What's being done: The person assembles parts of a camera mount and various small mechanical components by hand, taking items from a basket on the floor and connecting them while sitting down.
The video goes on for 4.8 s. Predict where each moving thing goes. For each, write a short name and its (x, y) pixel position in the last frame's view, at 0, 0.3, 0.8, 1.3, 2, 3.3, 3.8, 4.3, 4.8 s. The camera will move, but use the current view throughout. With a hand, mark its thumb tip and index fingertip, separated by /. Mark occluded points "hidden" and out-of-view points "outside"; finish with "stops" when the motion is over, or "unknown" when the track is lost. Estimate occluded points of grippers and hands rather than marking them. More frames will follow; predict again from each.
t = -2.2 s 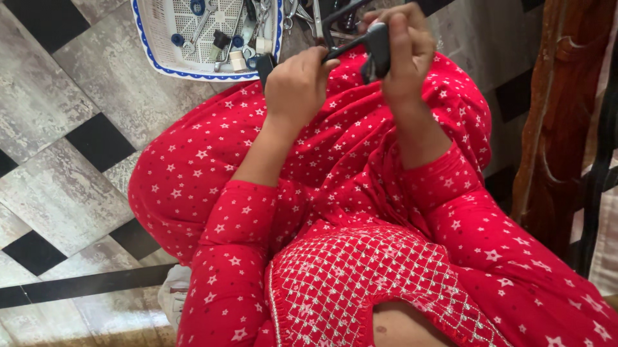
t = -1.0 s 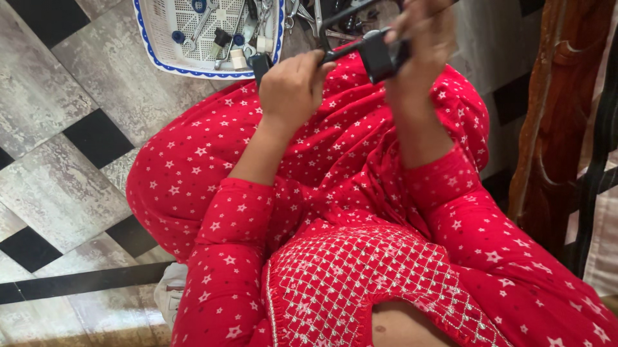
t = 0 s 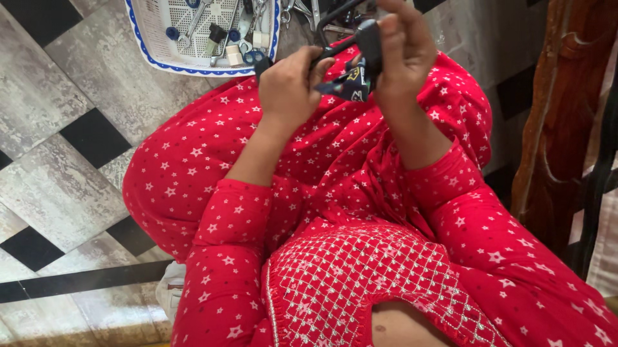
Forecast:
black metal bracket with loop handle: (342, 46) (348, 52) (353, 58) (331, 56) (333, 50) (338, 30) (347, 30) (359, 30) (342, 25)
dark blue patterned cloth: (351, 83) (377, 73) (416, 34) (345, 45) (371, 56) (378, 26) (370, 14) (356, 5) (343, 4)
left hand: (331, 59)/(319, 56) (335, 65)/(324, 58) (340, 68)/(327, 62) (327, 67)/(321, 61) (325, 58)/(318, 51) (319, 52)/(319, 71) (340, 65)/(348, 70) (349, 76)/(361, 66) (352, 94)/(345, 74)
right hand: (387, 25)/(385, 6) (445, 25)/(445, 1) (464, 9)/outside (360, 38)/outside (400, 56)/outside (382, 1)/outside (366, 5)/(352, 23) outside/(370, 6) (353, 16)/(341, 14)

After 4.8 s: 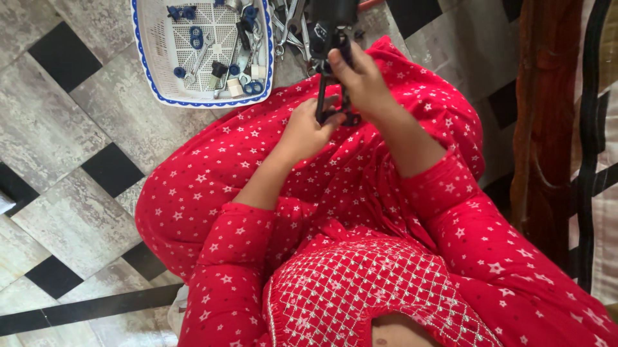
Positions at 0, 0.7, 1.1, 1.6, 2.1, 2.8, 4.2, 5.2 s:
black metal bracket with loop handle: (328, 58) (338, 36) (291, 76) (255, 93) (278, 95) (274, 60) (321, 60) (303, 66)
dark blue patterned cloth: (326, 40) (335, 58) (303, 113) (301, 129) (311, 122) (314, 77) (334, 130) (334, 88)
left hand: (343, 118)/(336, 100) (322, 97)/(280, 50) (227, 78)/(256, 92) (161, 88)/(202, 103) (189, 72)/(232, 96) (299, 69)/(296, 52) (314, 95)/(324, 75) (317, 75)/(320, 71)
right hand: (336, 50)/(327, 48) (339, 61)/(337, 59) (303, 103)/(307, 104) (307, 110)/(290, 117) (301, 101)/(302, 96) (308, 57)/(329, 71) (322, 117)/(315, 109) (323, 89)/(331, 85)

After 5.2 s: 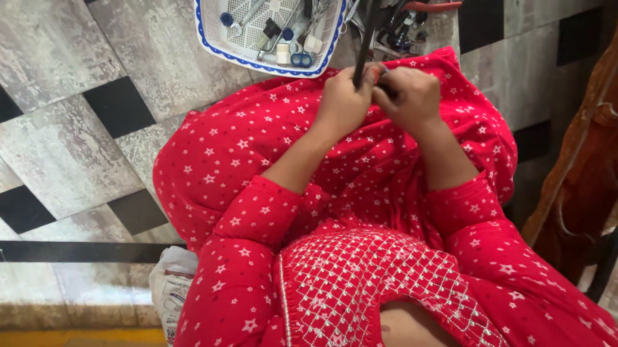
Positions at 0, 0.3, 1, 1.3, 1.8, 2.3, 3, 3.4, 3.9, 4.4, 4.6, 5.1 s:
black metal bracket with loop handle: (363, 56) (350, 54) (328, 57) (316, 57) (311, 59) (313, 59) (307, 55) (310, 52) (314, 53) (329, 55) (326, 53) (317, 44)
dark blue patterned cloth: (386, 87) (392, 78) (415, 87) (349, 109) (368, 93) (368, 58) (340, 131) (402, 52) (378, 46) (408, 61) (367, 68) (359, 71)
left hand: (377, 69)/(376, 66) (375, 61)/(372, 60) (348, 54)/(329, 51) (334, 54)/(326, 52) (329, 48)/(322, 45) (337, 53)/(326, 53) (339, 55)/(329, 48) (346, 57)/(331, 54) (349, 58)/(332, 54) (362, 60)/(341, 57) (359, 60)/(339, 62) (346, 56)/(337, 67)
right hand: (375, 85)/(384, 84) (408, 45)/(408, 64) (375, 85)/(365, 49) (346, 106)/(349, 75) (380, 93)/(385, 77) (374, 79)/(365, 61) (349, 117)/(346, 104) (418, 65)/(415, 57) (384, 74)/(388, 47) (406, 76)/(419, 76) (373, 84)/(374, 70) (346, 95)/(346, 77)

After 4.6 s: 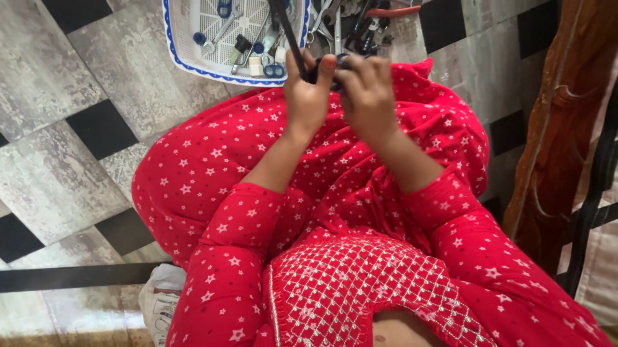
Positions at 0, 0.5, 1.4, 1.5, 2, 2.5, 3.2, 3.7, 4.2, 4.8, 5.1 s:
black metal bracket with loop handle: (297, 56) (287, 48) (293, 51) (300, 51) (312, 54) (309, 51) (365, 52) (406, 34) (354, 70) (373, 94) (380, 75)
dark blue patterned cloth: (338, 67) (331, 71) (370, 52) (398, 26) (346, 60) (395, 37) (374, 55) (409, 44) (380, 75) (411, 59) (425, 51)
left hand: (329, 60)/(312, 64) (317, 57)/(310, 69) (319, 54)/(320, 55) (322, 55)/(326, 55) (323, 71)/(334, 37) (316, 77)/(329, 52) (364, 102)/(350, 85) (321, 46)/(321, 50) (339, 56)/(322, 64) (367, 111)/(369, 108) (364, 102)/(365, 101)
right hand: (346, 83)/(344, 69) (320, 96)/(319, 78) (382, 42)/(379, 34) (405, 25)/(397, 16) (352, 72)/(342, 55) (418, 20)/(406, 25) (375, 48)/(359, 55) (404, 41)/(390, 49) (368, 87)/(382, 73) (376, 56)/(394, 73) (394, 43)/(400, 52)

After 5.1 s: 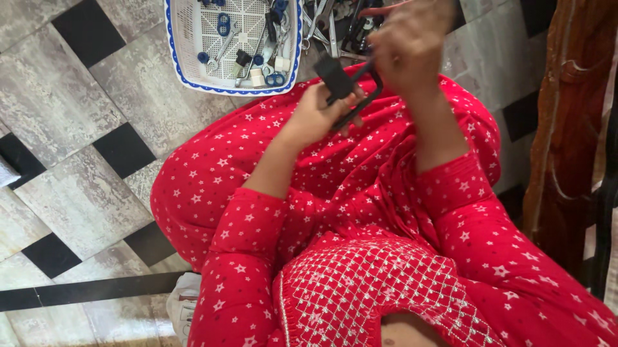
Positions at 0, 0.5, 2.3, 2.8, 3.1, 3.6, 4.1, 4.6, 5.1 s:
black metal bracket with loop handle: (367, 69) (376, 59) (354, 54) (346, 55) (315, 40) (340, 49) (347, 57) (348, 61) (337, 76)
dark blue patterned cloth: (414, 38) (439, 21) (421, 38) hidden hidden hidden hidden (392, 30) (348, 47)
left hand: (354, 98)/(358, 97) (348, 98)/(357, 97) (311, 89)/(333, 92) (309, 82)/(332, 90) (307, 71)/(322, 79) (330, 93)/(342, 105) (338, 91)/(354, 99) (333, 92)/(349, 98) (339, 99)/(342, 87)
right hand: (374, 37)/(383, 44) outside/(446, 9) (470, 31)/(428, 28) unknown

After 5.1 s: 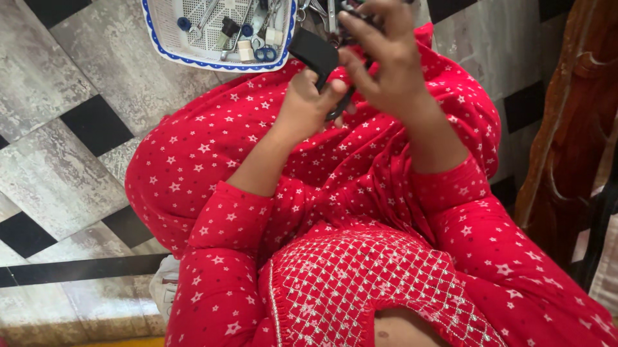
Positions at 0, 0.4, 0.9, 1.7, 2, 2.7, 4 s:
black metal bracket with loop handle: (343, 53) (336, 43) (352, 61) (360, 66) (354, 67) (383, 81) (354, 47)
dark blue patterned cloth: (359, 19) (310, 67) (351, 36) (392, 34) (342, 73) (330, 88) (306, 78)
left hand: (344, 81)/(346, 65) (324, 78)/(334, 78) (350, 85)/(349, 78) (360, 93)/(361, 80) (355, 96)/(356, 89) (365, 120)/(367, 106) (339, 97)/(345, 90)
right hand: (355, 47)/(348, 20) (323, 85)/(319, 71) (378, 48)/(357, 29) (415, 21)/(398, 23) (367, 72)/(370, 35) (346, 96)/(354, 65) (324, 101)/(307, 74)

